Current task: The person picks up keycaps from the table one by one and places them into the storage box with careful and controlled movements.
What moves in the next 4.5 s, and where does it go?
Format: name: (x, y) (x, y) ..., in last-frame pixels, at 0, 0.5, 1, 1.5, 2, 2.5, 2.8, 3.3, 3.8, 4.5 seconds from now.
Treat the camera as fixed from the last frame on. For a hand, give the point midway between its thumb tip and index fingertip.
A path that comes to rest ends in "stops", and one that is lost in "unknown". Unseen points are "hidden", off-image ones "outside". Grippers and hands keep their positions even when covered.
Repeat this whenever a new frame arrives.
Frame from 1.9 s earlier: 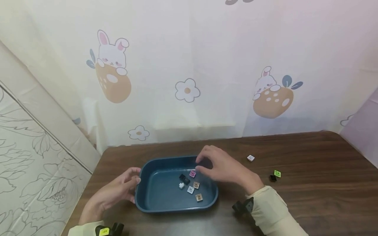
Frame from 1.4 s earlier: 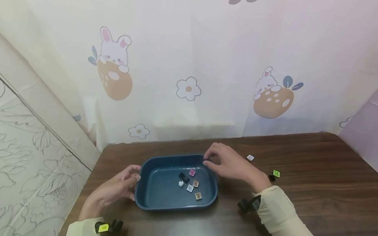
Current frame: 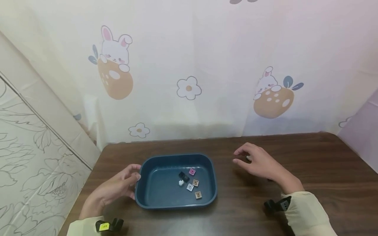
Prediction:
white keycap: (249, 158) (249, 158) (249, 158) (250, 157) (250, 158) (251, 159) (252, 158) (250, 158) (244, 157) (232, 155)
right hand: (241, 159) (251, 158) (255, 159) (255, 160) (255, 162) (255, 161) (256, 161) (253, 160) (248, 159) (235, 159)

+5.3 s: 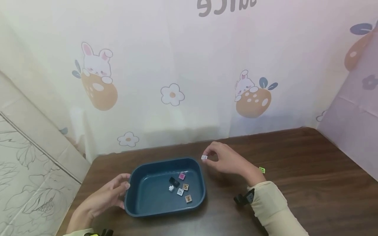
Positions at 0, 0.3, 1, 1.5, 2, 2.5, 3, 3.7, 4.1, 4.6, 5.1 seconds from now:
white keycap: (204, 157) (200, 159) (193, 161) (188, 165) (183, 166) (179, 169) (180, 175) (181, 183) stops
right hand: (210, 161) (206, 163) (199, 165) (193, 168) (189, 170) (185, 174) (183, 178) (202, 169) (214, 169) (225, 168) (235, 169)

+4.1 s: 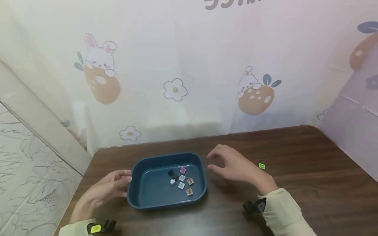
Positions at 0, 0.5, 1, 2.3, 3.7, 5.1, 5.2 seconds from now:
black keycap: hidden hidden hidden hidden (256, 168) (238, 166) (237, 166)
right hand: (215, 165) (227, 164) (236, 166) (260, 169) (261, 171) (244, 169) (243, 169)

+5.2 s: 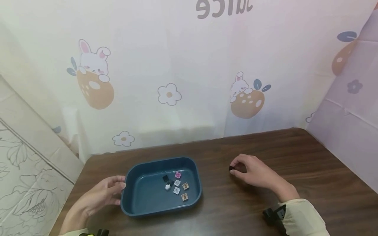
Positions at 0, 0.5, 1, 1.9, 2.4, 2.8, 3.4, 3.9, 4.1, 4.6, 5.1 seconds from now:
black keycap: (232, 168) (229, 168) (223, 167) (212, 166) (205, 166) (200, 167) (189, 170) (181, 174) (181, 186) stops
right hand: (238, 171) (235, 171) (228, 170) (217, 169) (211, 170) (205, 170) (193, 173) (186, 177) (185, 177) (191, 173) (193, 172)

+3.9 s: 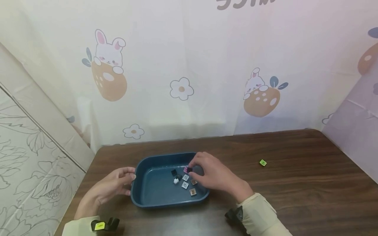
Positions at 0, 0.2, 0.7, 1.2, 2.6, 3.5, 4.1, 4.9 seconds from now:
black keycap: (190, 170) (190, 181) stops
right hand: (195, 174) (194, 173) (200, 170) (203, 169) (238, 162) (269, 157) (270, 162) (269, 165)

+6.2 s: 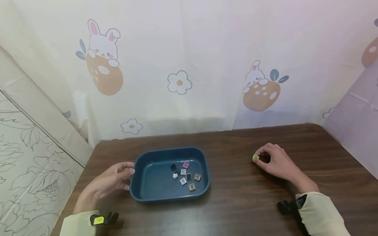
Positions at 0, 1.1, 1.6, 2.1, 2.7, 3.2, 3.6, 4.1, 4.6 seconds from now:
lime green keycap: (256, 157) (243, 156) (236, 155) (230, 155) (220, 155) (214, 156) (207, 155) (200, 158) (196, 160)
right hand: (261, 160) (248, 159) (242, 158) (235, 158) (226, 158) (220, 159) (213, 159) (205, 161) (201, 164)

